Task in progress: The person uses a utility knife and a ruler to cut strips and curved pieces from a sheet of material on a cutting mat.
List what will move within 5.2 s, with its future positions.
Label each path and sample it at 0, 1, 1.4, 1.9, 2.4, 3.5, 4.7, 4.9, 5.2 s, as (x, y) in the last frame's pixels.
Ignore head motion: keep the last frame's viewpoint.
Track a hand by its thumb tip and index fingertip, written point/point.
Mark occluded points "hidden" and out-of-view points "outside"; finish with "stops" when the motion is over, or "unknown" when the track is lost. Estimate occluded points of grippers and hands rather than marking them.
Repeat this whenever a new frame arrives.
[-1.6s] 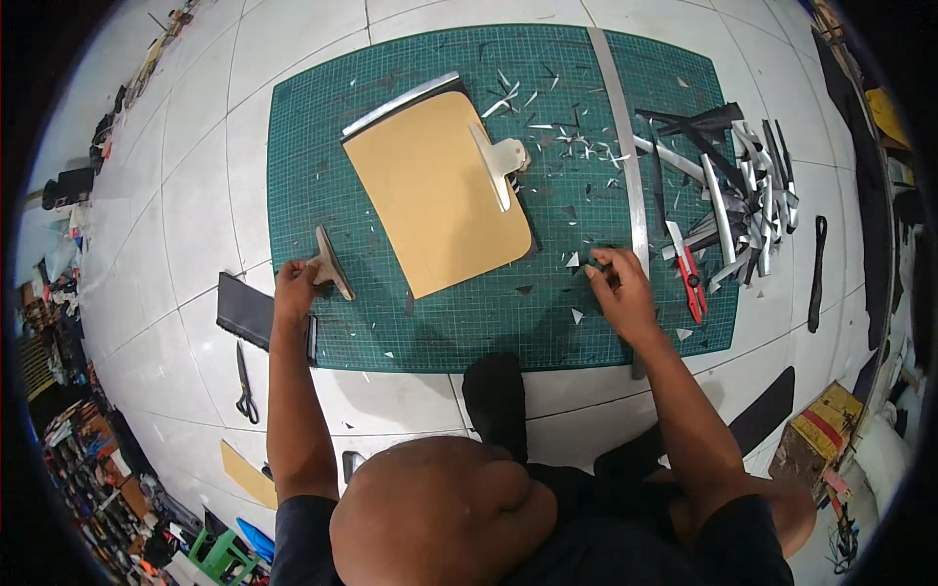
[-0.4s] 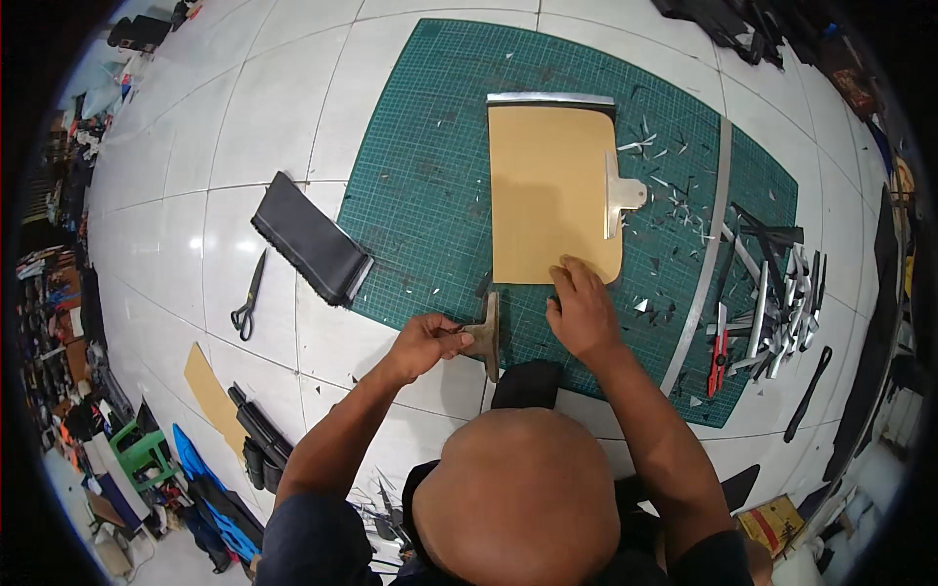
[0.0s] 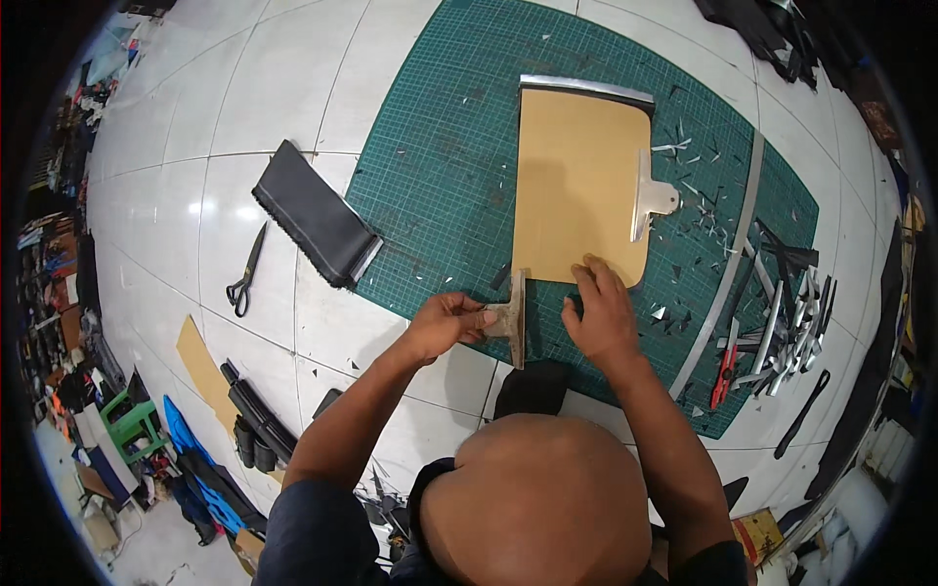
tan cardboard template clipped to black sheets: (582, 183) (582, 183) (580, 185) (542, 222) (567, 232) stops
tarnished metal bulldog clip: (511, 318) (523, 183) (536, 184) (541, 279) (628, 303) stops
long steel ruler: (734, 267) (734, 267) (734, 267) (726, 285) (715, 286) (643, 310) (660, 313) stops
red utility knife: (725, 369) (725, 369) (725, 369) (725, 369) (725, 369) (725, 369) (724, 353) (725, 353) (657, 280)
left hand: (493, 311)/(486, 310) (503, 170)/(491, 177) (492, 174)/(481, 185) (472, 262)/(476, 279) (606, 267)/(626, 233) (623, 270)/(635, 212) (625, 273)/(633, 213) (624, 272)/(635, 212) (622, 272)/(641, 203)
right hand: (572, 297)/(580, 265) (568, 295)/(575, 265) (572, 300)/(578, 273) (675, 355)/(695, 356) (666, 357)/(679, 354) (604, 398)/(628, 389) (706, 370)/(726, 364) (703, 363)/(717, 355) (641, 317)/(658, 301)

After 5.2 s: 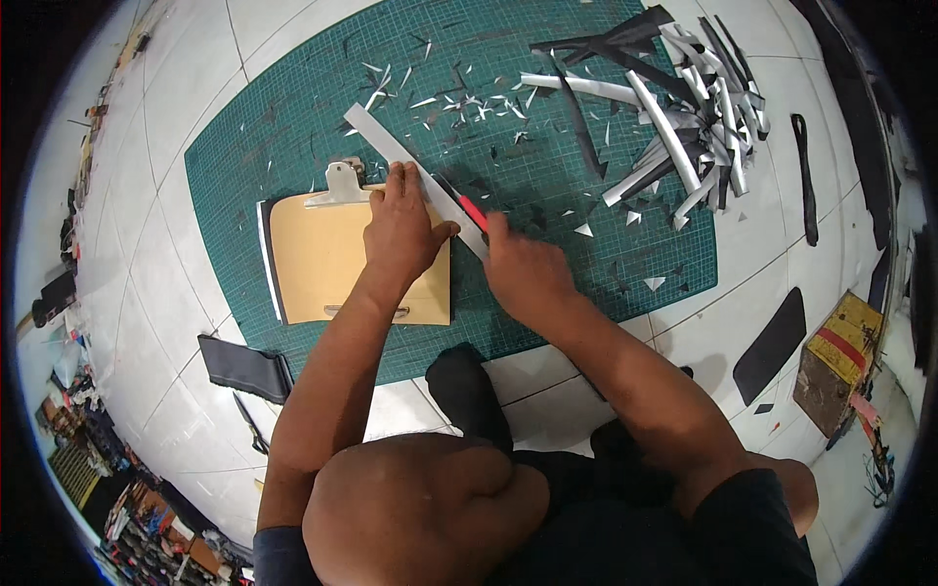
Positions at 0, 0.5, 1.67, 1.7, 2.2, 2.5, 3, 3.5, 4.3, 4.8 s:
tan cardboard template clipped to black sheets: (352, 258) (352, 258) (352, 258) (352, 258) (352, 258) (352, 258) (352, 258) (352, 258) (336, 230) (327, 226)
tarnished metal bulldog clip: (349, 312) (349, 312) (349, 312) (349, 312) (349, 312) (349, 312) (349, 312) (349, 312) (325, 295) (303, 282)
long steel ruler: (479, 245) (479, 245) (479, 245) (479, 245) (479, 245) (479, 245) (479, 245) (474, 216) (539, 213) (539, 213)
red utility knife: (471, 211) (463, 217) (482, 216) (476, 215) (493, 234) (472, 207) (503, 245) (499, 193) (497, 254) (460, 243)
left hand: (452, 225)/(409, 159) (444, 227)/(402, 159) (451, 224)/(409, 158) (450, 225)/(408, 159) (452, 223)/(409, 159) (451, 225)/(409, 158) (447, 225)/(407, 159) (441, 216)/(394, 156) (388, 205)/(349, 139) (420, 216)/(362, 173)
right hand: (497, 251)/(503, 221) (491, 250)/(494, 232) (507, 256)/(510, 236) (500, 251)/(505, 231) (518, 266)/(520, 250) (496, 244)/(500, 228) (527, 274)/(531, 255) (492, 234)/(522, 206) (503, 279)/(520, 264) (468, 272)/(483, 259)

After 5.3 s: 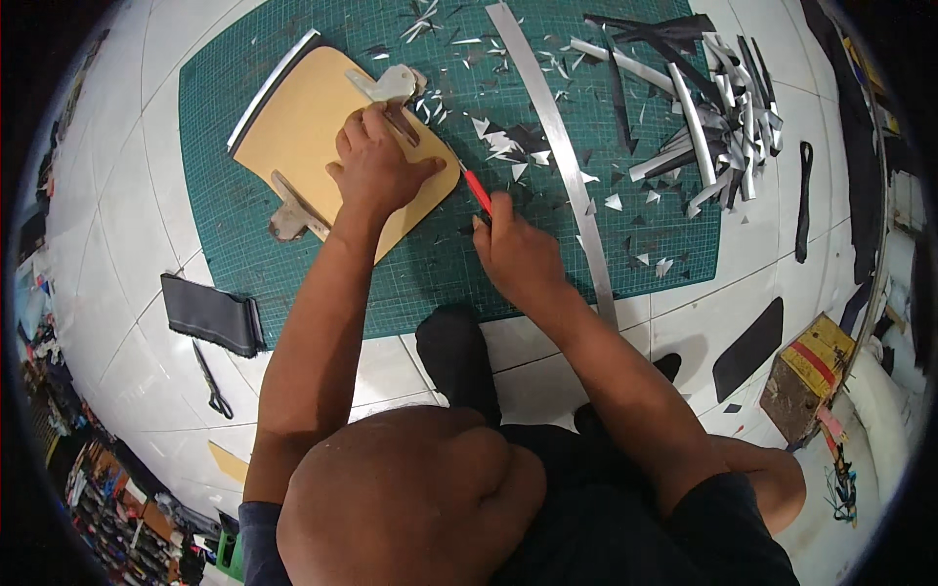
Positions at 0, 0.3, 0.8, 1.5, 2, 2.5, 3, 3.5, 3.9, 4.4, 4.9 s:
tan cardboard template clipped to black sheets: (340, 146) (340, 146) (340, 146) (340, 146) (340, 146) (340, 146) (340, 146) (340, 157) (321, 191) stops
tarnished metal bulldog clip: (295, 212) (295, 212) (295, 212) (295, 212) (295, 212) (295, 212) (295, 212) (285, 198) (281, 243) (291, 255) (291, 255)
red utility knife: (478, 190) (478, 184) (494, 216) (481, 188) (488, 211) (477, 195) (489, 214) (508, 212) (464, 205) (457, 193) (453, 190)
left hand: (434, 162)/(378, 102) (436, 161)/(380, 106) (435, 162)/(378, 101) (434, 164)/(375, 102) (432, 164)/(371, 103) (430, 163)/(375, 102) (428, 159)/(374, 99) (409, 116)/(371, 66) (370, 128)/(315, 103) (415, 158)/(349, 128) (413, 161)/(350, 130)
right hand: (480, 220)/(496, 208) (484, 214)/(499, 205) (502, 246)/(518, 239) (485, 219)/(502, 210) (499, 248)/(516, 239) (483, 224)/(501, 217) (497, 247)/(514, 237) (508, 242)/(527, 236) (472, 234)/(489, 226) (460, 224)/(479, 216) (462, 218)/(479, 210)

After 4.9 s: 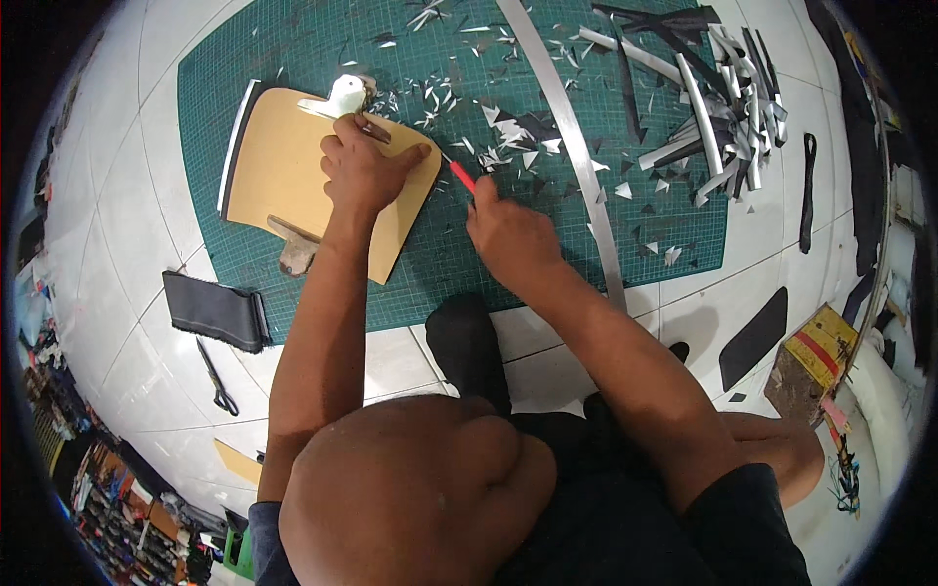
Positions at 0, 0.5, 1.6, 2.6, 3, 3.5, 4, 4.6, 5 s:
tan cardboard template clipped to black sheets: (325, 179) (325, 179) (325, 196) (337, 204) stops
tarnished metal bulldog clip: (298, 248) (298, 248) (318, 267) (382, 270) stops
red utility knife: (463, 177) (478, 195) (496, 195) (446, 139) (442, 140) (463, 161) (446, 137) (459, 144) (441, 137)
left hand: (422, 148)/(357, 118) (421, 147)/(358, 118) (271, 162)/(228, 176) (420, 160)/(401, 112) stops
right hand: (473, 206)/(490, 198) (491, 225)/(505, 217) (494, 225)/(513, 218) (456, 169)/(476, 158) (455, 172)/(471, 158) (474, 190)/(491, 175) (460, 167)/(476, 155) (469, 175)/(486, 162) (462, 165)/(474, 153)

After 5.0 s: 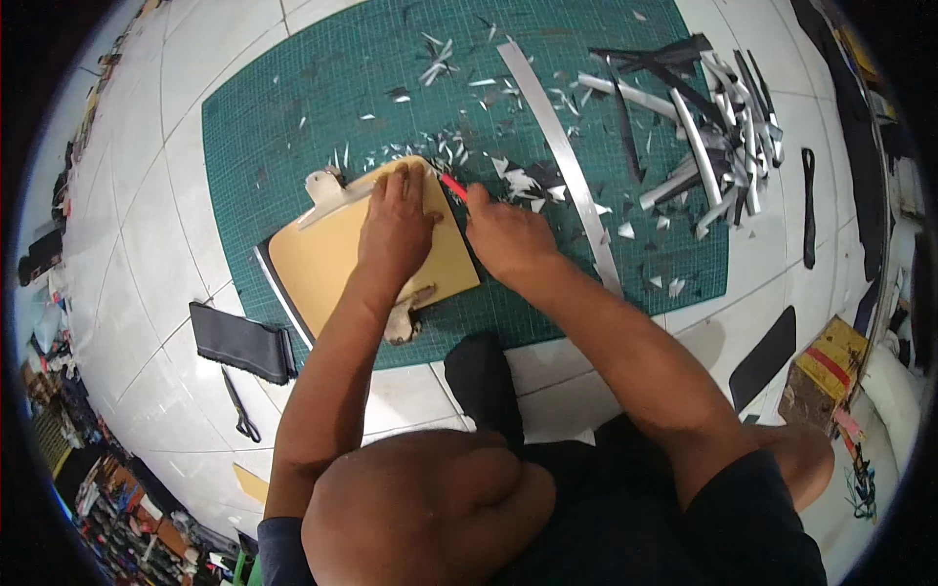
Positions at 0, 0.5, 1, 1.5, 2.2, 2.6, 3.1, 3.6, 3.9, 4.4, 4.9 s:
tan cardboard template clipped to black sheets: (361, 251) (365, 245) (376, 266) (367, 270) stops
tarnished metal bulldog clip: (403, 312) (394, 318) (411, 330) stops
red utility knife: (454, 188) (491, 198) (471, 118) (452, 217) (450, 217) (452, 217) (449, 217) (449, 217) (446, 214) (458, 222) (444, 214)
left hand: (433, 212)/(416, 162) (424, 202)/(397, 150) (424, 220)/(385, 171) (423, 222)/(406, 182) stops
right hand: (475, 214)/(485, 202) (489, 226)/(509, 216) (451, 149)/(466, 152) (465, 253)/(476, 238) (465, 251)/(475, 237) (467, 250)/(476, 235) (464, 250)/(475, 235) (465, 248)/(475, 234) (466, 247)/(473, 233) (478, 248)/(480, 236) (467, 244)/(472, 230)

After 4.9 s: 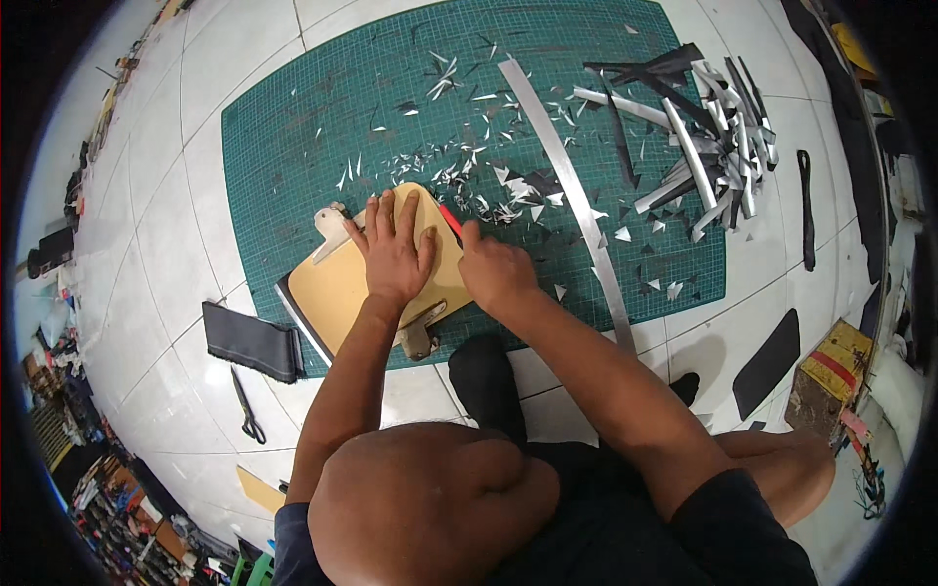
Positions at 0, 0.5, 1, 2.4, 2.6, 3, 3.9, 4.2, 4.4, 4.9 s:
tan cardboard template clipped to black sheets: (375, 272) (375, 272) (375, 272) (365, 250) (370, 235) (397, 251) stops
tarnished metal bulldog clip: (415, 331) (415, 331) (415, 331) (326, 296) (376, 305) (435, 312) stops
long steel ruler: (580, 207) (580, 207) (580, 207) (580, 207) (577, 223) (581, 222) (502, 248) (505, 244) (497, 253) (496, 253)
red utility knife: (450, 220) (458, 216) (453, 227) (622, 237) (602, 251) (604, 258) (565, 278) (570, 276) (560, 287) (563, 281)
left hand: (430, 226)/(411, 188) (429, 230)/(409, 190) (428, 230)/(407, 192) (304, 280)/(307, 295) (354, 305)/(368, 305) (413, 301)/(398, 319) (453, 229)/(410, 179) (451, 227)/(410, 180) (455, 228)/(409, 180) (460, 228)/(412, 171)
right hand: (472, 249)/(477, 235) (478, 248)/(483, 233) (475, 254)/(479, 241) (597, 257)/(627, 248) (584, 284)/(614, 265) (602, 292)/(617, 270) (547, 293)/(556, 281) (552, 290)/(562, 278) (544, 298)/(553, 287) (543, 299)/(552, 286)

